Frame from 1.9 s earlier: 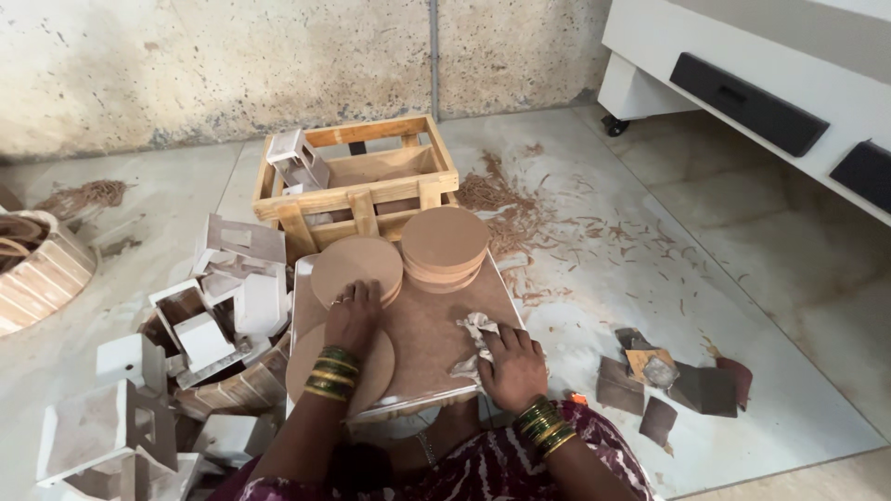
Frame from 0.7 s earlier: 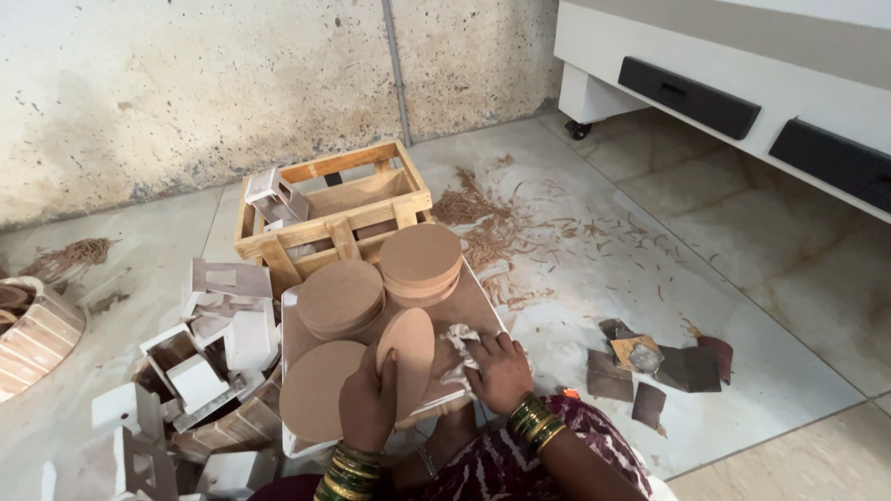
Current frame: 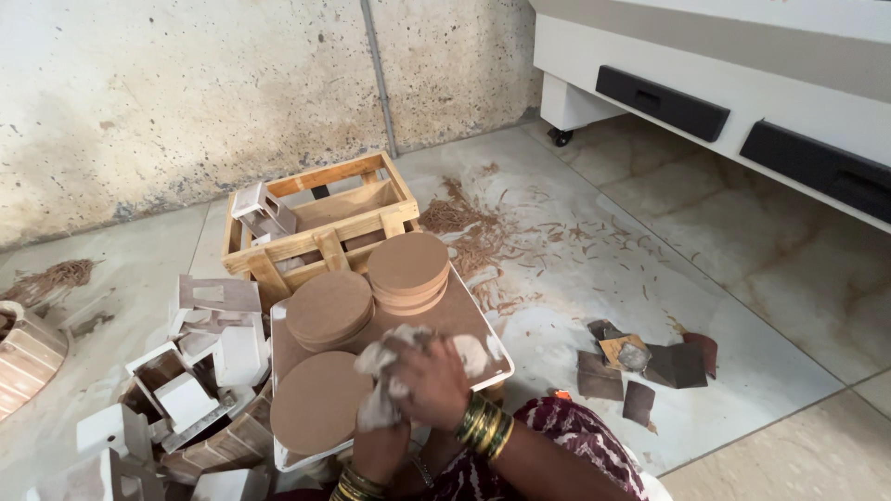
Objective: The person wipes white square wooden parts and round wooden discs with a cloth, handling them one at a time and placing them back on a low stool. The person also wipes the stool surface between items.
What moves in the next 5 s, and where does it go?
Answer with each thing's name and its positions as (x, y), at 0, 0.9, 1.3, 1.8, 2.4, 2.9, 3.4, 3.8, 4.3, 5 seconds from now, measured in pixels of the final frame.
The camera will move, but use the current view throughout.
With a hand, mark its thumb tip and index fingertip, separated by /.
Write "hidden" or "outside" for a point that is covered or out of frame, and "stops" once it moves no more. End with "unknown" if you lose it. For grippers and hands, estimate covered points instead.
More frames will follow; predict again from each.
crumpled white cloth: (386, 370) (445, 351) (409, 357) (415, 364) (428, 398) (469, 368) (424, 367) (442, 364) stops
round brown wooden disc: hidden (429, 393) (400, 396) (385, 399) (395, 404) (393, 409) (373, 418) (308, 402) (322, 397) (316, 396)
left hand: (410, 395)/(400, 375) (420, 419)/(418, 386) (405, 417)/(393, 399) (374, 407)/(377, 397) (362, 426)/(369, 400) (346, 420)/(361, 401) (323, 425)/(335, 409) (261, 412)/(232, 412) (353, 418)/(292, 385) (367, 418)/(329, 377)
right hand: (395, 381)/(391, 366) (448, 321)/(441, 316) (408, 343)/(407, 333) (414, 379)/(414, 342) (427, 356)/(417, 344) (483, 338)/(463, 328) (425, 368)/(417, 345) (438, 347)/(438, 335) (441, 355)/(443, 342) (441, 361)/(441, 344)

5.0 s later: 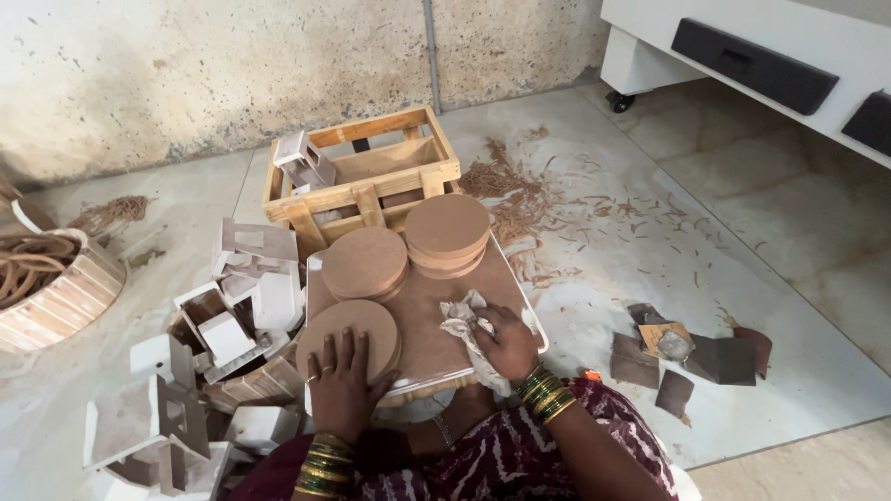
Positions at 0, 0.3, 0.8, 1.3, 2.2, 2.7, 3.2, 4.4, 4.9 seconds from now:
crumpled white cloth: (471, 335) (468, 336) (472, 333) (475, 340) (472, 332) (421, 311) (475, 317) (429, 329) (459, 331)
round brown wooden disc: (363, 262) (363, 262) (365, 258) (362, 259) (427, 323) (408, 339) (443, 349) (421, 368) (427, 350)
left hand: (395, 373)/(361, 330) (397, 372)/(364, 329) (411, 270)/(361, 224) (388, 261)/(373, 230) (419, 322)/(414, 325) (423, 337)/(412, 331) (432, 371)/(429, 348) (432, 378)/(427, 350) (423, 371)/(412, 347)
right hand: (473, 326)/(475, 309) (471, 326)/(473, 309) (473, 327)/(475, 311) (478, 329)/(478, 312) (476, 361)/(468, 332) (427, 329)/(418, 300) (470, 288)/(470, 290) (426, 339)/(428, 327) (463, 311)/(464, 294)

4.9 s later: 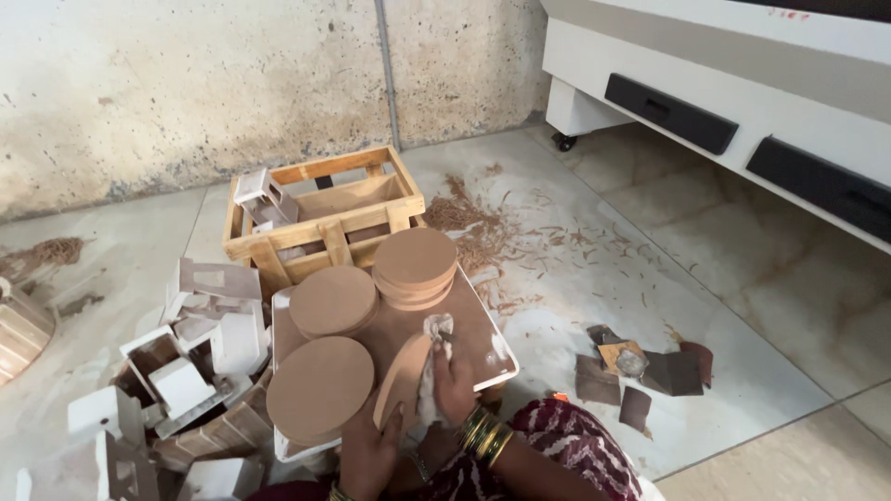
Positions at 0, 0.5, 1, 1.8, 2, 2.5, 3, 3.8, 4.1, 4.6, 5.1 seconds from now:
crumpled white cloth: (433, 362) (430, 373) (487, 376) (443, 371) (444, 371) (442, 373) (442, 374) (443, 375) (443, 376) (445, 373) (441, 396)
round brown wooden disc: (402, 383) (395, 388) (429, 408) (310, 392) (306, 388) stops
round brown wooden disc: (333, 299) (333, 299) (333, 299) (333, 299) (333, 299) (333, 299) (333, 299) (332, 300) (331, 301) (293, 246) (404, 355)
left hand: (400, 405)/(387, 380) (379, 397)/(380, 392) (386, 412)/(405, 395) (260, 409)/(245, 390) (255, 398)/(238, 385) (264, 387)/(221, 373) (375, 399)/(338, 348) (380, 311)/(319, 281) (377, 305)/(324, 269) (306, 270)/(281, 241) (378, 357)/(417, 363)
right hand: (436, 342)/(436, 325) (430, 348)/(424, 320) (501, 344)/(485, 340) (446, 358)/(439, 335) (445, 363)/(442, 343) (443, 367)/(441, 347) (445, 371)/(440, 349) (445, 373)/(439, 347) (447, 373)/(442, 347) (444, 374)/(442, 336) (447, 412)/(431, 376)

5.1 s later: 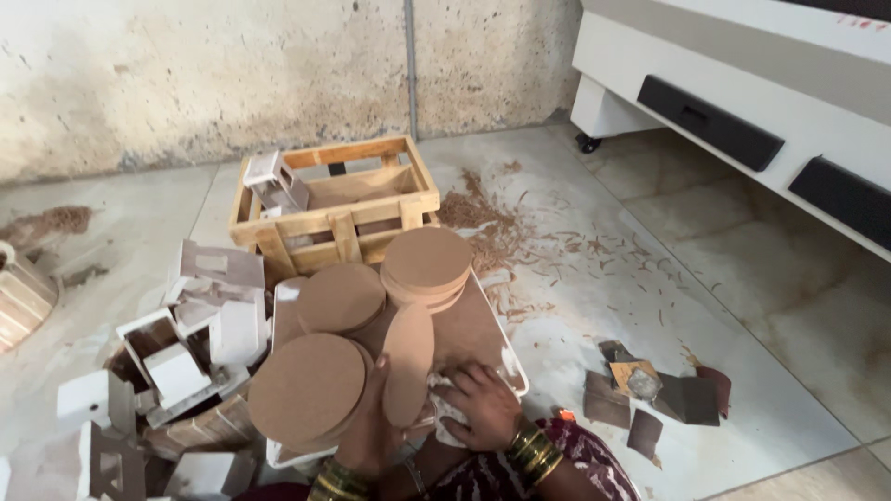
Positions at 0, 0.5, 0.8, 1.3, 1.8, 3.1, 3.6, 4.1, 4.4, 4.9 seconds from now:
crumpled white cloth: (444, 406) (450, 396) (427, 365) (436, 352) (432, 354) (447, 353) (455, 414) (428, 369) (455, 405) (488, 364)
round brown wooden disc: (408, 363) (395, 376) (391, 361) (419, 362) (414, 372) (415, 387) (414, 402) (412, 406) (422, 392) (420, 410)
left hand: (380, 362)/(421, 371) (383, 382)/(361, 323) (379, 369)/(385, 332) (412, 389)/(412, 346) (408, 390)/(405, 356) (413, 410)/(414, 378) (410, 417)/(405, 393) (420, 415)/(420, 380) (413, 416)/(413, 386) (401, 430)/(417, 414)
right hand: (449, 424)/(435, 384) (460, 398)/(445, 369) (442, 366)/(440, 334) (429, 370)/(431, 341) (447, 339)/(426, 325) (456, 350)/(448, 335) (453, 329)/(438, 328) (440, 370)/(433, 352) (457, 340)/(438, 341) (508, 328)/(494, 319)

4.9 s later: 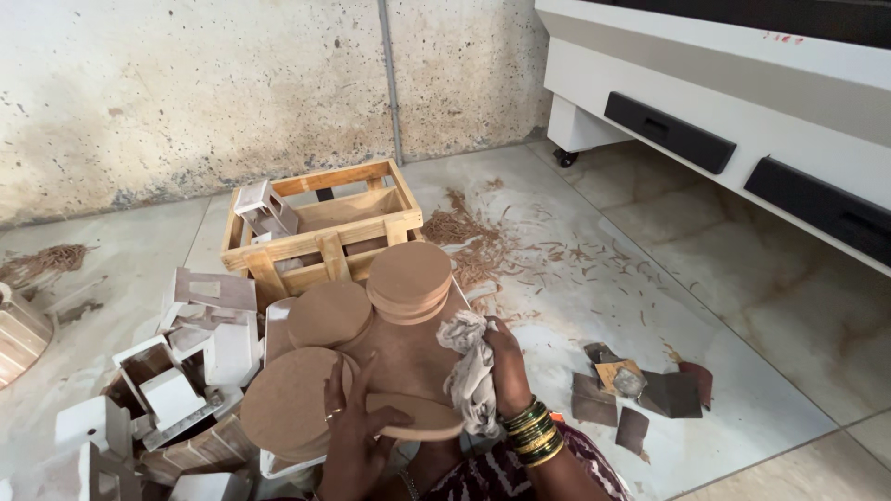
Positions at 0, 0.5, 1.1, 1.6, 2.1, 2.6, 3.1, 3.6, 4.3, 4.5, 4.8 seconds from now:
crumpled white cloth: (471, 367) (420, 390) (382, 386) (430, 372) (427, 371) (424, 371) (426, 375) (423, 372) (429, 379) (377, 377) (439, 393)
round brown wooden disc: (408, 416) (403, 417) (407, 433) (335, 397) (291, 400) stops
round brown wooden disc: (411, 270) (411, 270) (411, 270) (411, 270) (411, 270) (411, 270) (411, 270) (411, 271) (351, 376) (405, 406) (388, 410)
left hand: (390, 436)/(404, 418) (381, 419)/(358, 378) (371, 414)/(365, 386) (292, 403)/(276, 378) (231, 404)/(218, 390) (287, 375)/(226, 365) (433, 310)/(416, 258) (428, 285)/(425, 267) (301, 382)/(318, 374) (356, 408)/(360, 385) (327, 410)/(347, 386)
right hand: (488, 332)/(474, 324) (421, 388)/(408, 355) (397, 406)/(384, 367) (432, 372)/(431, 346) (430, 374)/(429, 347) (428, 377)/(430, 349) (422, 392)/(429, 350) (421, 392)/(425, 353) (437, 387)/(427, 356) (396, 414)/(373, 381) (436, 363)/(427, 341)

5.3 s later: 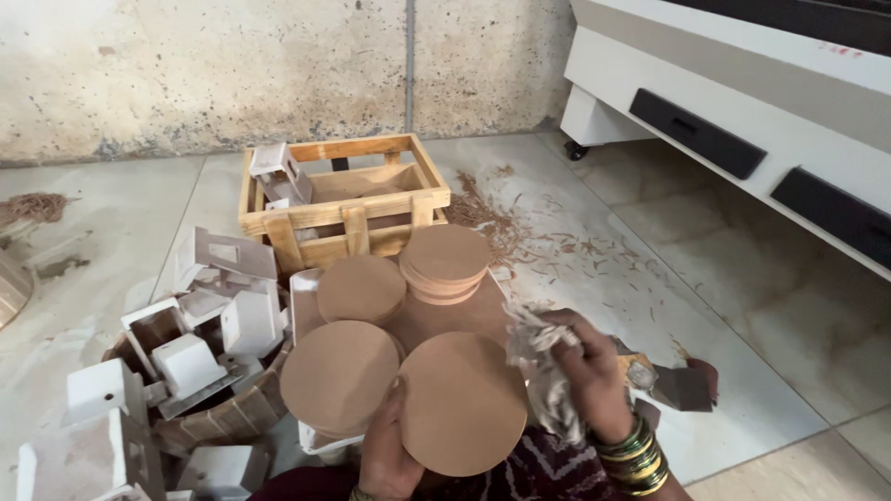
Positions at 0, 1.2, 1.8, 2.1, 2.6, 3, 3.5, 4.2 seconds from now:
crumpled white cloth: (543, 367) (460, 346) (426, 386) (452, 263) (453, 255) (454, 256) (468, 245) (478, 247)
round brown wooden disc: (461, 404) (344, 381) (349, 380) (353, 384) stops
left hand: (400, 389)/(421, 368) (289, 382)/(285, 358) (284, 374)/(295, 353) (285, 377)/(294, 358) (303, 378)/(304, 358) (303, 376)/(306, 356) (300, 362)/(303, 341) (306, 361)/(301, 335)
right hand: (554, 347)/(536, 324) (453, 340)/(457, 329) (412, 397)/(394, 340) (451, 275)/(447, 259) (466, 303)/(436, 254) (466, 283)/(437, 258) (442, 279)/(461, 224) (442, 295)/(468, 238)

